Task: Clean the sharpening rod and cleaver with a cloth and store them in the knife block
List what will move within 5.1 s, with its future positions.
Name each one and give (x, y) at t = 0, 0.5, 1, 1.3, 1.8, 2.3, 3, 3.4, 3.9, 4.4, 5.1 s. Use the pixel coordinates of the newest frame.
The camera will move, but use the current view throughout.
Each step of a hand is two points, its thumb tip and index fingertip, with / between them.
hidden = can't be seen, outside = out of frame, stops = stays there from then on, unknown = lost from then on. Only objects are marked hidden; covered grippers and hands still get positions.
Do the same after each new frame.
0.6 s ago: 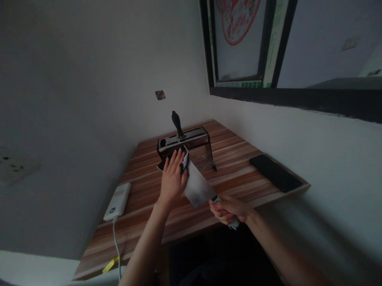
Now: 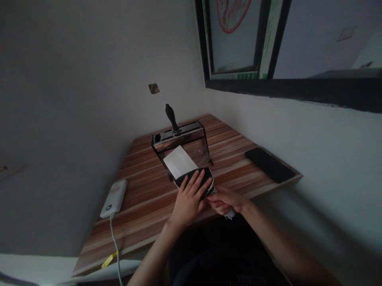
steel cleaver: (185, 165) (185, 167) (183, 164) (199, 182) (194, 180) (199, 182) (184, 170) (185, 168) (196, 182) (194, 181) (183, 166)
black and white cloth: (195, 179) (197, 181) (193, 176) (180, 164) (168, 152) (179, 162) (196, 185) (195, 182) (176, 162) (168, 152) (194, 178)
left hand: (204, 196)/(211, 179) (205, 201)/(213, 184) (203, 193)/(208, 176) (190, 178)/(195, 161) (179, 162)/(180, 146) (189, 175)/(192, 159) (206, 204)/(212, 186) (204, 201)/(211, 183) (186, 175)/(190, 158) (179, 163)/(181, 147) (203, 196)/(209, 177)

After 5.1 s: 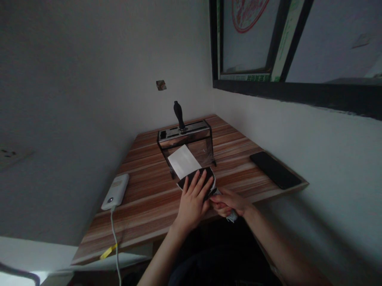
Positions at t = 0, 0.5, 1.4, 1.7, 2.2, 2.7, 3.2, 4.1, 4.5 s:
steel cleaver: (187, 165) (190, 169) (198, 180) (196, 181) (200, 183) (185, 163) (190, 168) (198, 181) (196, 180)
black and white cloth: (198, 178) (199, 185) (176, 155) (171, 150) (179, 160) (193, 176) (199, 184) (176, 157) (172, 150)
left hand: (205, 197)/(213, 178) (205, 205)/(216, 186) (186, 167)/(188, 151) (182, 160)/(182, 144) (191, 172)/(193, 156) (204, 193)/(208, 174) (206, 203)/(216, 187) (186, 169)/(189, 153) (183, 161)/(183, 144)

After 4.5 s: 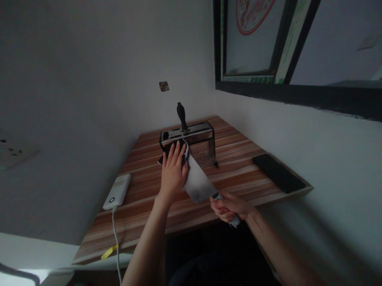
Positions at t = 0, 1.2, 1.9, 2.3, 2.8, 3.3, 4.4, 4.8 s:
steel cleaver: (198, 182) (191, 171) (186, 161) (199, 182) (200, 182) (189, 165) (205, 185) (198, 182)
black and white cloth: (174, 151) (201, 188) (190, 173) (176, 154) (177, 155) (196, 177) (186, 166) (176, 151)
left hand: (185, 162)/(186, 145) (206, 209)/(218, 190) (199, 189)/(205, 172) (186, 165)/(189, 149) (187, 167)/(189, 151) (205, 195)/(211, 177) (195, 180)/(200, 164) (185, 162)/(188, 146)

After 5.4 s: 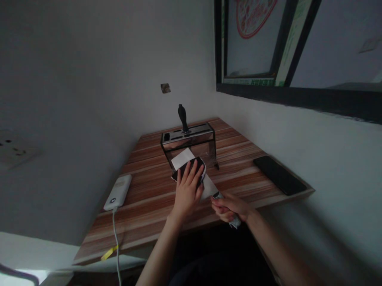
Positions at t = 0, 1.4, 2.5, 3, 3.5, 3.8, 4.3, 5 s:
steel cleaver: (208, 187) (204, 186) (190, 165) (195, 175) (186, 174) (185, 183) (186, 187) (186, 179)
black and white cloth: (189, 169) (186, 168) (197, 179) (206, 194) (192, 194) (190, 205) (190, 207) (207, 192)
left hand: (198, 183)/(204, 166) (194, 181)/(200, 165) (205, 195)/(213, 178) (211, 213)/(220, 195) (187, 197)/(195, 188) (180, 194)/(188, 189) (178, 197)/(182, 191) (209, 209)/(217, 186)
right hand: (213, 202)/(220, 207) (213, 204)/(220, 208) (213, 202)/(220, 206) (212, 205)/(217, 206) (201, 210)/(202, 203) (206, 216)/(200, 206) (210, 207)/(210, 201) (217, 199)/(217, 199)

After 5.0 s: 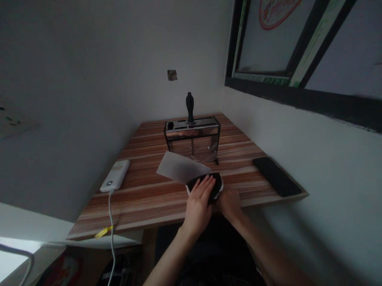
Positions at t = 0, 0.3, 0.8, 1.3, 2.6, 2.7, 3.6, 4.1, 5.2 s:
steel cleaver: (185, 170) (185, 170) (176, 166) (191, 174) (184, 170) (184, 170) (193, 173) (192, 173) (184, 171)
black and white cloth: (206, 184) (206, 184) (196, 172) (165, 160) (206, 179) (205, 179) (169, 159) (168, 159) (206, 178)
left hand: (206, 201)/(217, 179) (209, 204)/(219, 181) (205, 187)/(209, 168) (178, 170)/(177, 153) (219, 195)/(220, 176) (218, 194)/(220, 176) (181, 167)/(179, 152) (180, 166)/(177, 151) (219, 191)/(221, 175)

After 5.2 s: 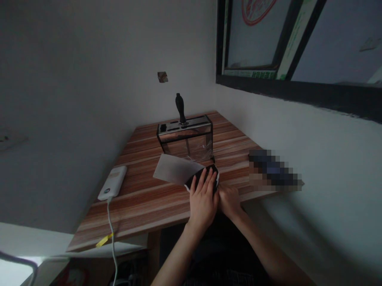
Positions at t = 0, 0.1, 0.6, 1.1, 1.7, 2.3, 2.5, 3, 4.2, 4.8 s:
steel cleaver: (181, 172) (181, 171) (173, 169) (188, 173) (198, 177) (177, 172) (176, 172) (198, 176) (169, 167) (178, 169)
black and white cloth: (203, 177) (203, 177) (192, 171) (161, 162) (176, 167) (197, 176) (197, 176) (176, 168) (185, 172) (197, 176)
left hand: (216, 189)/(217, 173) (215, 189)/(216, 173) (206, 181)/(205, 165) (174, 167)/(170, 152) (189, 175)/(186, 159) (212, 187)/(213, 171) (211, 187)/(212, 171) (190, 176)/(188, 161) (199, 182)/(198, 165) (212, 188)/(212, 171)
right hand: (217, 189)/(214, 192) (217, 189)/(214, 192) (210, 192)/(212, 190) (208, 192)/(211, 189) (210, 192)/(212, 190) (214, 190)/(212, 189) (213, 191)/(211, 189) (208, 192)/(211, 190) (210, 192)/(212, 189) (214, 190)/(211, 187)

